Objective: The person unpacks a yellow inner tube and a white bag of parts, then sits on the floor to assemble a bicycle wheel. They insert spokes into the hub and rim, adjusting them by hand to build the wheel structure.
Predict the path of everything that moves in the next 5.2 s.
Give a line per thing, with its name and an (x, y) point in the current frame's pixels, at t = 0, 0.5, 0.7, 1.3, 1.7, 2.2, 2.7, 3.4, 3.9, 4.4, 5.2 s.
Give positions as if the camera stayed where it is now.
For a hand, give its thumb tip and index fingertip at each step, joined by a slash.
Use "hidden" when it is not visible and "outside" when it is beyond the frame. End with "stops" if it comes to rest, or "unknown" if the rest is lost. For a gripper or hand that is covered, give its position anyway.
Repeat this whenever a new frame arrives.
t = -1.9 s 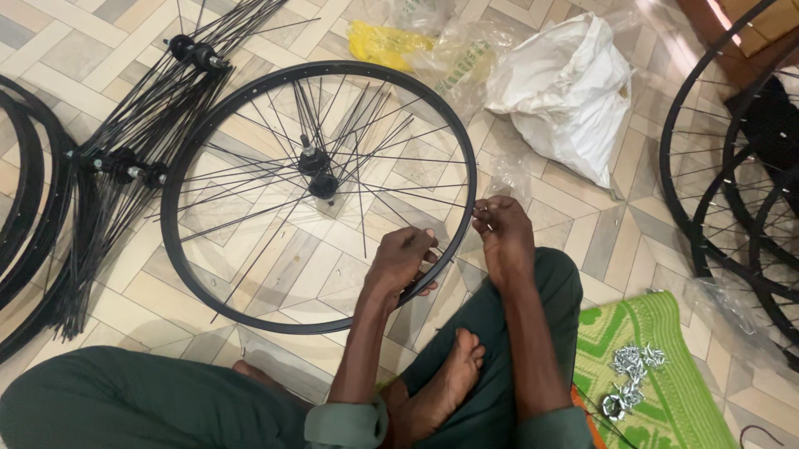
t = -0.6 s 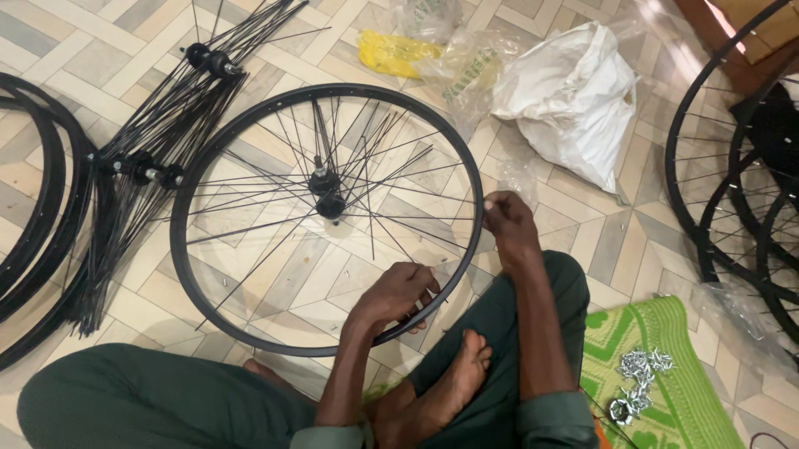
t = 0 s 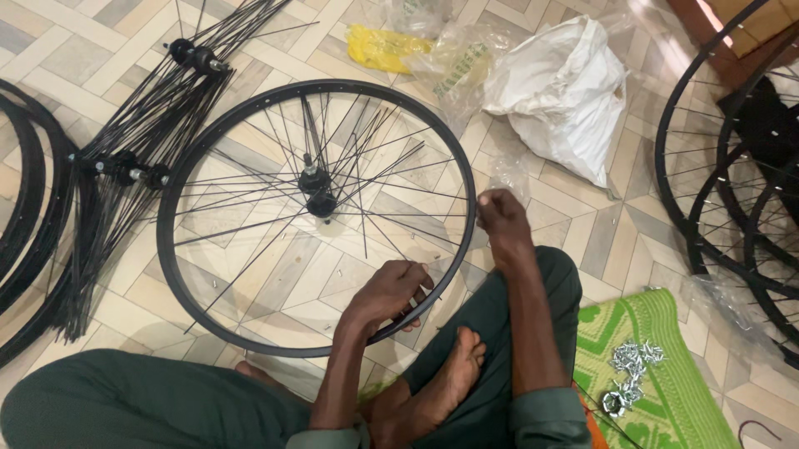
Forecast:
partly laced black bicycle wheel: (317, 217) (318, 216) (318, 217) (322, 211) (324, 207) (321, 213) (323, 205) (322, 207) (325, 205) (321, 197) (337, 178)
left hand: (424, 263)/(429, 290) (425, 262)/(429, 288) (424, 263)/(430, 287) (437, 241)/(441, 262) (446, 204)/(457, 228) (427, 212)/(429, 221) (299, 212)/(266, 192) (326, 210)/(316, 215) (374, 183)/(384, 189) (379, 177)/(391, 189) (426, 245)/(420, 242)
right hand: (485, 195)/(480, 202) (482, 193)/(477, 205) (481, 200)/(480, 200) (607, 282)/(612, 279) (638, 340)/(641, 344) (445, 279)/(465, 247) (459, 247)/(469, 226) (458, 244)/(472, 236) (469, 238)/(472, 221) (473, 214)/(481, 190) (499, 182)/(484, 171)

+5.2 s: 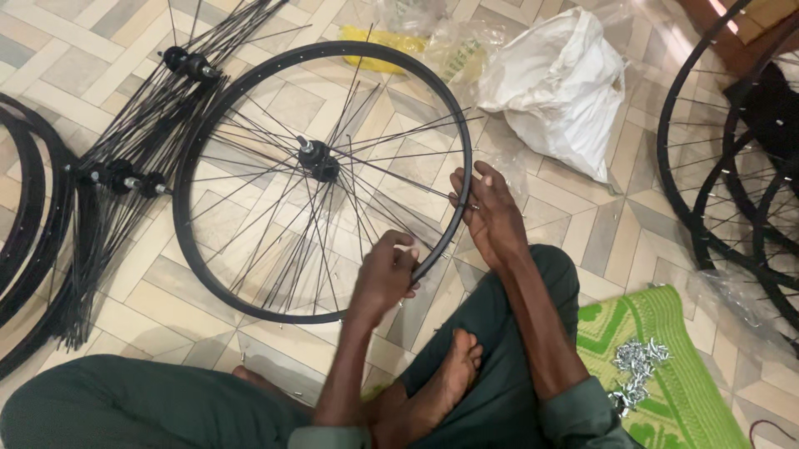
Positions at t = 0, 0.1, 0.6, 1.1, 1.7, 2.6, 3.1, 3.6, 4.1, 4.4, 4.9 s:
partly laced black bicycle wheel: (322, 181) (317, 184) (310, 177) (310, 179) (303, 174) (306, 162) (305, 164) (296, 164) (288, 160) (288, 150) (280, 143)
left hand: (415, 246)/(409, 244) (411, 237)/(413, 241) (405, 227)/(408, 233) (403, 231)/(404, 232) (395, 224)/(399, 230) (394, 204)/(402, 213) (400, 207)/(405, 210) (399, 203)/(401, 200) (389, 189)/(395, 185) (390, 174)/(398, 174) (381, 165)/(390, 165)
right hand: (488, 179)/(474, 169) (485, 181)/(470, 181) (470, 197)/(467, 206) (467, 206)/(466, 209) (450, 228)/(456, 225) (517, 209)/(518, 205) (626, 326)/(632, 332) (492, 267)/(487, 256) (405, 256)/(394, 238) (392, 281)/(387, 277) (303, 272)/(304, 263)

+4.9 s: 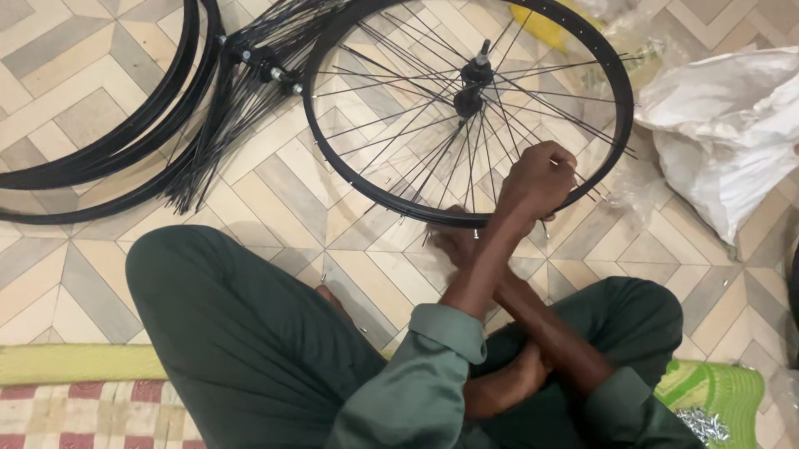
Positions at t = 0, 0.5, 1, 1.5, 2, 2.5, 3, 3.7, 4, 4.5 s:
partly laced black bicycle wheel: (468, 105) (463, 92) (461, 85) (457, 82) (454, 86) (452, 86) (449, 99) (466, 114) (478, 117) (483, 115)
left hand: (568, 166)/(574, 167) (579, 142)/(586, 146) (582, 131)/(590, 133) (575, 132)/(583, 136) (565, 141)/(573, 147) (563, 143)/(570, 151) (552, 169)/(558, 164) (542, 199)/(561, 190) (552, 198)/(565, 192) (529, 207)/(516, 184)
right hand: (429, 237)/(432, 228) (424, 234)/(420, 228) (400, 229)/(398, 219) (360, 153)/(363, 153) (363, 167)/(365, 175) (326, 231)/(324, 230) (353, 287)/(347, 284) (708, 444)/(719, 438) (668, 279)/(665, 274) (585, 219)/(585, 215)

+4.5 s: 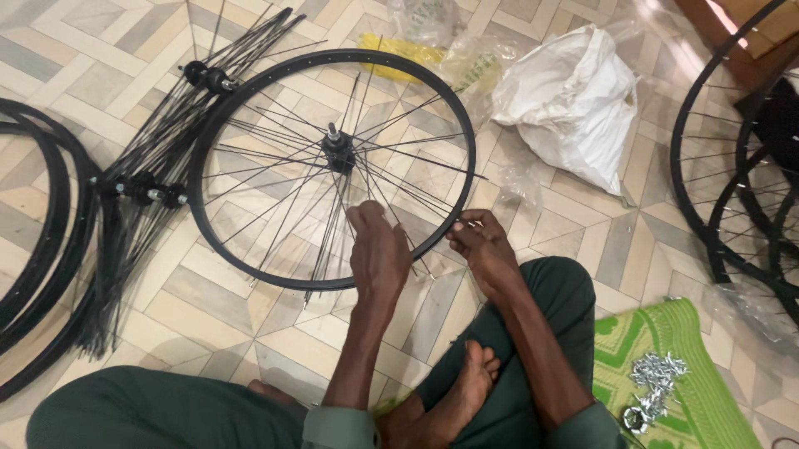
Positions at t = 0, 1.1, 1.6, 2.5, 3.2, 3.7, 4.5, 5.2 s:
partly laced black bicycle wheel: (332, 168) (343, 185) (338, 181) (342, 167) (338, 168) (337, 168) (340, 169) (341, 175)
left hand: (401, 232)/(382, 217) (434, 230)/(428, 238) (431, 226)/(426, 230) (439, 204)/(437, 204) (436, 204)/(435, 206) (435, 206)/(434, 206) (391, 227)/(383, 227) (442, 208)/(447, 228)
right hand: (459, 223)/(460, 219) (489, 221)/(487, 228) (488, 214)/(483, 223) (479, 234)/(470, 247) (470, 241)/(471, 247) (476, 241)/(477, 239) (457, 222)/(452, 232) (479, 232)/(470, 247)

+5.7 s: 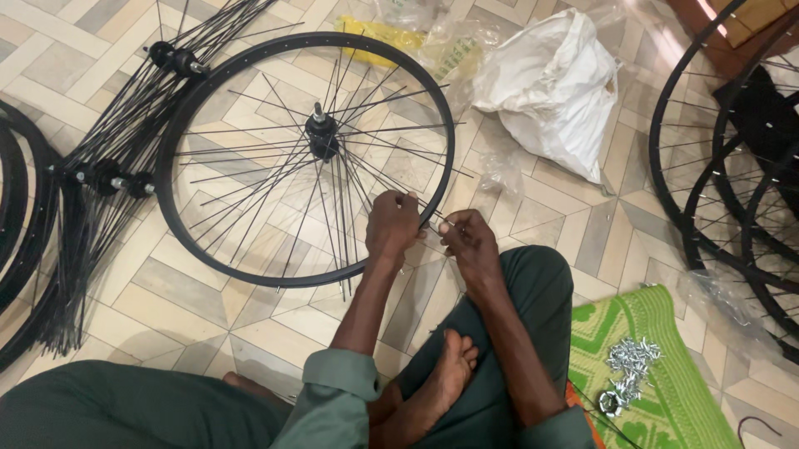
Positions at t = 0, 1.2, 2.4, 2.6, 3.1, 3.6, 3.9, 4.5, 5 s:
left hand: (412, 194)/(413, 208) (408, 197)/(416, 211) (345, 226)/(321, 232) (351, 240)/(339, 252) (356, 250)/(359, 261) (358, 247)/(362, 260) stops
right hand: (444, 225)/(448, 226) (449, 225)/(446, 224) (402, 253)/(400, 272) (410, 244)/(408, 263) (447, 216)/(436, 240) (444, 225)/(441, 229) (441, 226)/(440, 229) (446, 222)/(437, 237) (442, 227)/(437, 236)

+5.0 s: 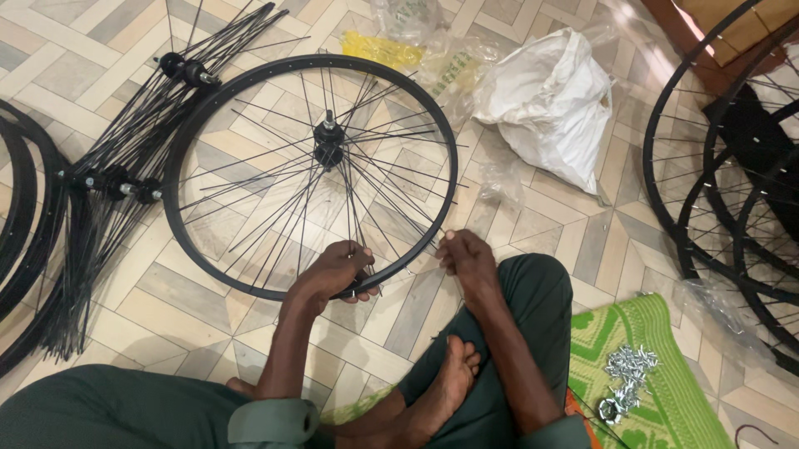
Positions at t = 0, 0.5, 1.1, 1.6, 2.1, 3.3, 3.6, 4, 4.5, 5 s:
left hand: (368, 249)/(370, 262) (384, 239)/(390, 247) (402, 234)/(399, 235) (400, 229)/(398, 235) (398, 229)/(398, 234) (406, 225)/(405, 223) (417, 217)/(412, 213) (418, 217)/(412, 213) (422, 221)/(414, 216) (424, 221)/(419, 216)
right hand: (448, 233)/(442, 242) (438, 237)/(428, 258) (453, 225)/(452, 229) (454, 226)/(447, 234) (449, 229)/(442, 241) (431, 248)/(423, 271) (433, 245)/(427, 263) (432, 247)/(430, 253) (435, 242)/(427, 258) (442, 241)/(429, 259)

